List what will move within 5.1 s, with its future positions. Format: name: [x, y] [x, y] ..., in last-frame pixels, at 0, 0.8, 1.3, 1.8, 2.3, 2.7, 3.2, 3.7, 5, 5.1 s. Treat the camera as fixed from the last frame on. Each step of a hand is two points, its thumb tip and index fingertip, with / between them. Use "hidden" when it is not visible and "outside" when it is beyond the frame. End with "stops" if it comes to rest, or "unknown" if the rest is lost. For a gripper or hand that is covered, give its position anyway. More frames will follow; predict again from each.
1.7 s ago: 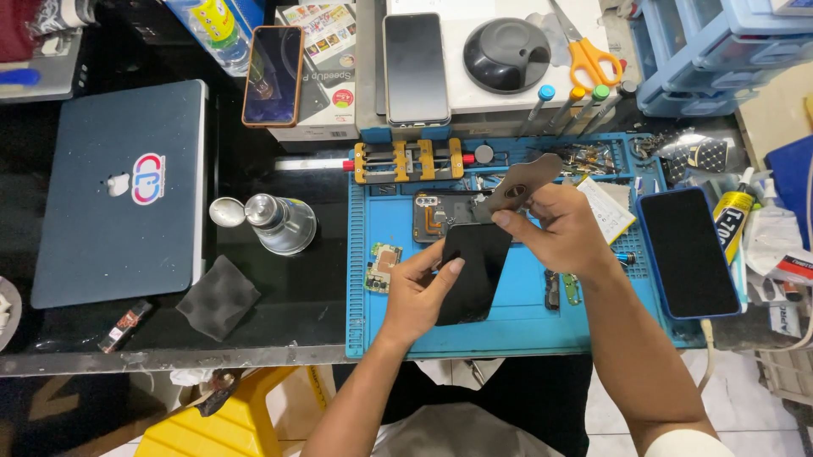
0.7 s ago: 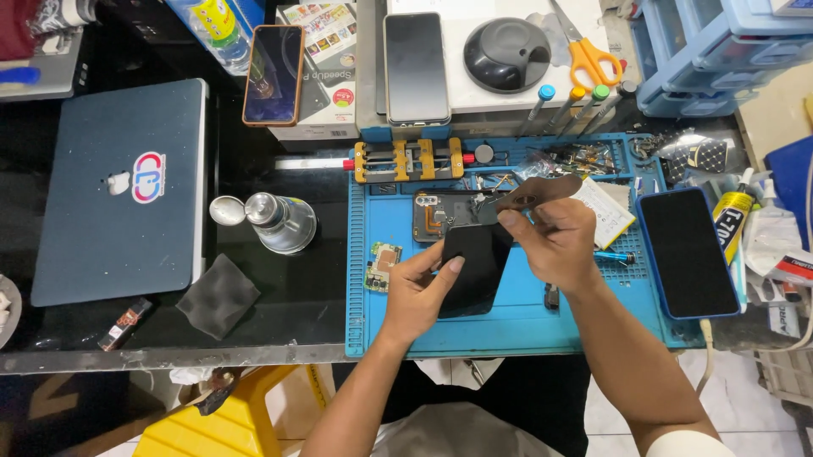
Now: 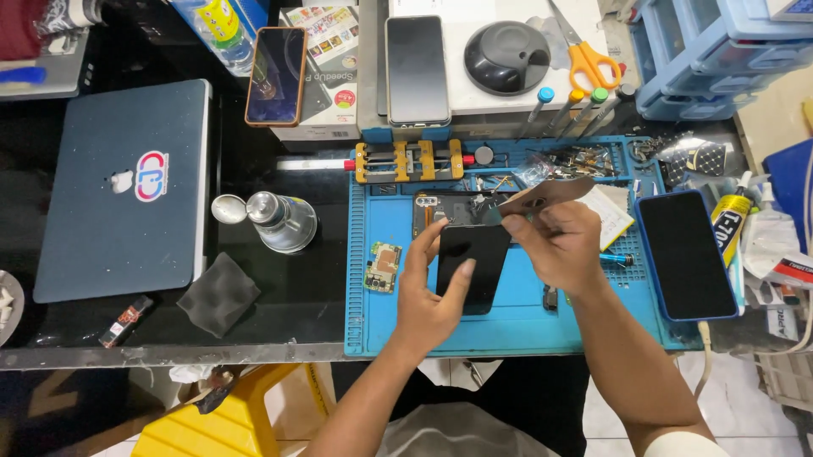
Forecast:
thin metal pry tool: [544, 197] [534, 210] [533, 209] [529, 216] [531, 220] [536, 214] [539, 220] [537, 229] [531, 254] [532, 254]
left hand: [466, 263]/[443, 219] [507, 268]/[437, 221] [508, 266]/[437, 219] [508, 265]/[439, 220] [506, 264]/[438, 220] [508, 264]/[443, 222] [509, 268]/[445, 227] [506, 270]/[442, 232] [499, 267]/[438, 231] [499, 267]/[439, 231]
right hand: [514, 214]/[508, 212] [495, 220]/[495, 223] [493, 217]/[490, 218] [493, 218]/[492, 217] [494, 220]/[498, 219] [494, 222]/[506, 228] [495, 230]/[500, 226] [491, 232]/[497, 232] [492, 237]/[498, 240] [492, 237]/[498, 240]

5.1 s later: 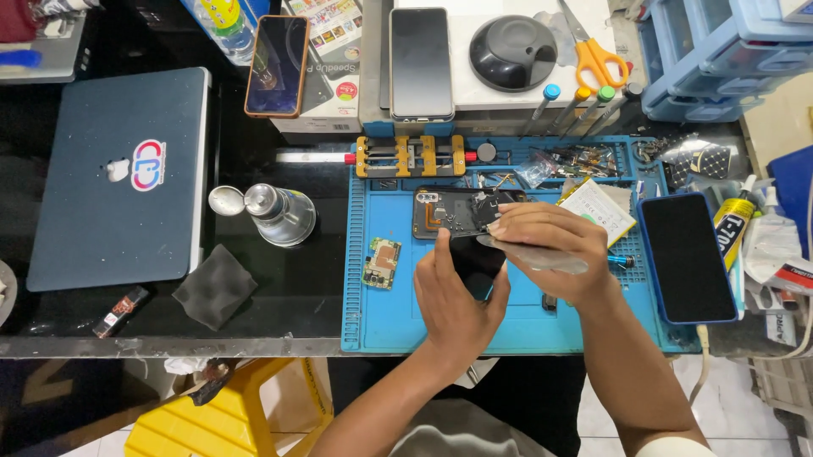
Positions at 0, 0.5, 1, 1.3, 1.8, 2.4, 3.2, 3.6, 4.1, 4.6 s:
black phone screen assembly: [476, 265] [480, 270] [479, 275] [478, 278] [476, 275] [439, 265] [448, 268] [448, 266] [448, 267] [452, 274]
thin metal pry tool: [533, 254] [543, 219] [538, 223] [537, 228] [535, 223] [496, 168] [246, 154] [247, 154] [256, 151] [475, 169]
left hand: [499, 266]/[439, 228] [502, 271]/[442, 234] [503, 277]/[441, 242] [505, 279]/[440, 246] [501, 276]/[437, 243] [477, 254]/[383, 215] [445, 241]/[395, 210] [451, 243]/[402, 210] [436, 248]/[394, 216] [436, 250]/[401, 221]
right hand: [493, 236]/[499, 239] [500, 228]/[511, 239] [499, 239]/[528, 261] [505, 248]/[511, 252] [502, 244]/[505, 247] [455, 174]/[450, 173] [270, 178]/[276, 176] [270, 180]/[277, 178] [270, 179]/[275, 180] [458, 194]/[462, 192]

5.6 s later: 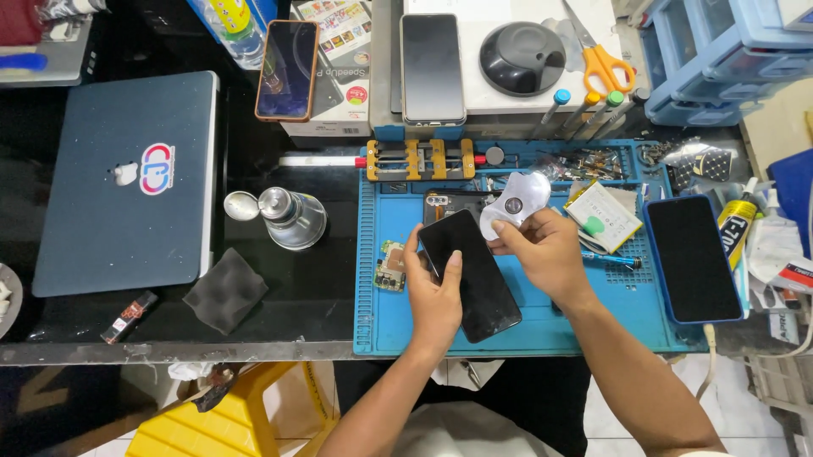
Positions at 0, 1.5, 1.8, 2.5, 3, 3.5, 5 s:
thin metal pry tool: [514, 204] [499, 209] [498, 210] [496, 209] [513, 171] [307, 156] [257, 158]
left hand: [454, 252]/[416, 222] [462, 257]/[427, 228] [463, 258]/[426, 229] [467, 259]/[433, 228] [464, 259]/[428, 229] [462, 256]/[433, 234] [463, 253]/[425, 228]
right hand: [493, 222]/[501, 230] [487, 220]/[500, 233] [489, 222]/[501, 235] [488, 209]/[500, 223] [496, 186]/[499, 196] [309, 181]/[315, 182] [276, 188]/[280, 179]

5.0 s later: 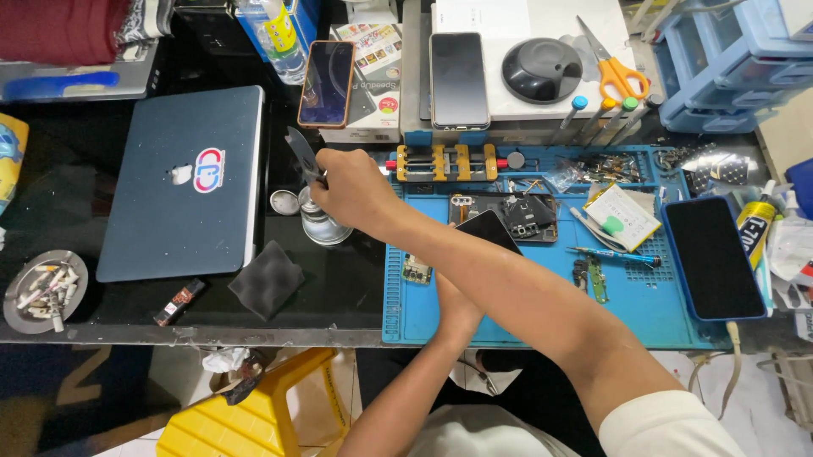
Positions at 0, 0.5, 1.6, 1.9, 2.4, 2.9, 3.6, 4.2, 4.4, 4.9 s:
black phone screen assembly: [493, 260] [503, 274] [503, 272] stops
thin metal pry tool: [305, 157] [395, 137] [528, 194] [526, 194] [526, 193] [526, 192] [526, 201] [534, 219] [535, 226] [541, 231]
right hand: [320, 184]/[323, 176] [396, 164]/[401, 164] [517, 212]/[527, 224] [519, 212]/[526, 223] [518, 210]/[528, 222] [517, 209]/[528, 223] [507, 212]/[518, 198] [511, 215]/[527, 229] [516, 223]/[528, 236] [522, 228]/[532, 238]

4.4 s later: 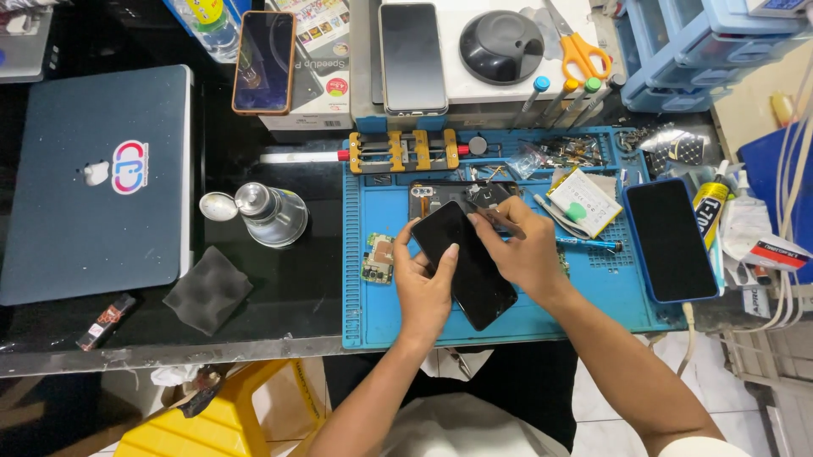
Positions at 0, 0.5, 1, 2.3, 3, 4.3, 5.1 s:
thin metal pry tool: [497, 217] [503, 222] [497, 213] [495, 191] [518, 196] [501, 221] [516, 196]
left hand: [453, 249]/[418, 219] [455, 250]/[423, 219] [458, 252]/[427, 220] [460, 251]/[428, 220] [459, 252]/[427, 219] [466, 258]/[437, 224] [459, 258]/[431, 225]
right hand: [476, 214]/[489, 228] [483, 220]/[494, 230] [481, 216]/[493, 223] [482, 211]/[484, 213] [496, 211]/[500, 216] [490, 215]/[493, 216] [496, 213]/[501, 216]

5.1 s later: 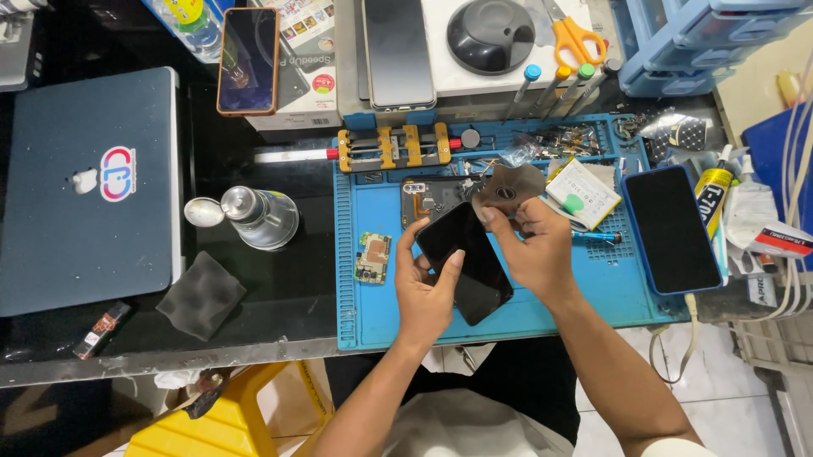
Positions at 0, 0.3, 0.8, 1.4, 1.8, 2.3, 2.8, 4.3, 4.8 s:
thin metal pry tool: [508, 190] [508, 192] [504, 205] [504, 211] [507, 205] [519, 196] [535, 211] [525, 207] [525, 218]
left hand: [452, 255]/[422, 223] [454, 256]/[424, 223] [458, 254]/[427, 220] [460, 255]/[430, 221] [460, 256]/[431, 222] stops
right hand: [488, 209]/[494, 212] [488, 210]/[494, 215] [494, 220]/[491, 221] [490, 215]/[490, 220] [488, 214]/[487, 220] [492, 213]/[497, 219] [515, 225]/[527, 250] [503, 217]/[507, 238] [499, 220]/[504, 251]

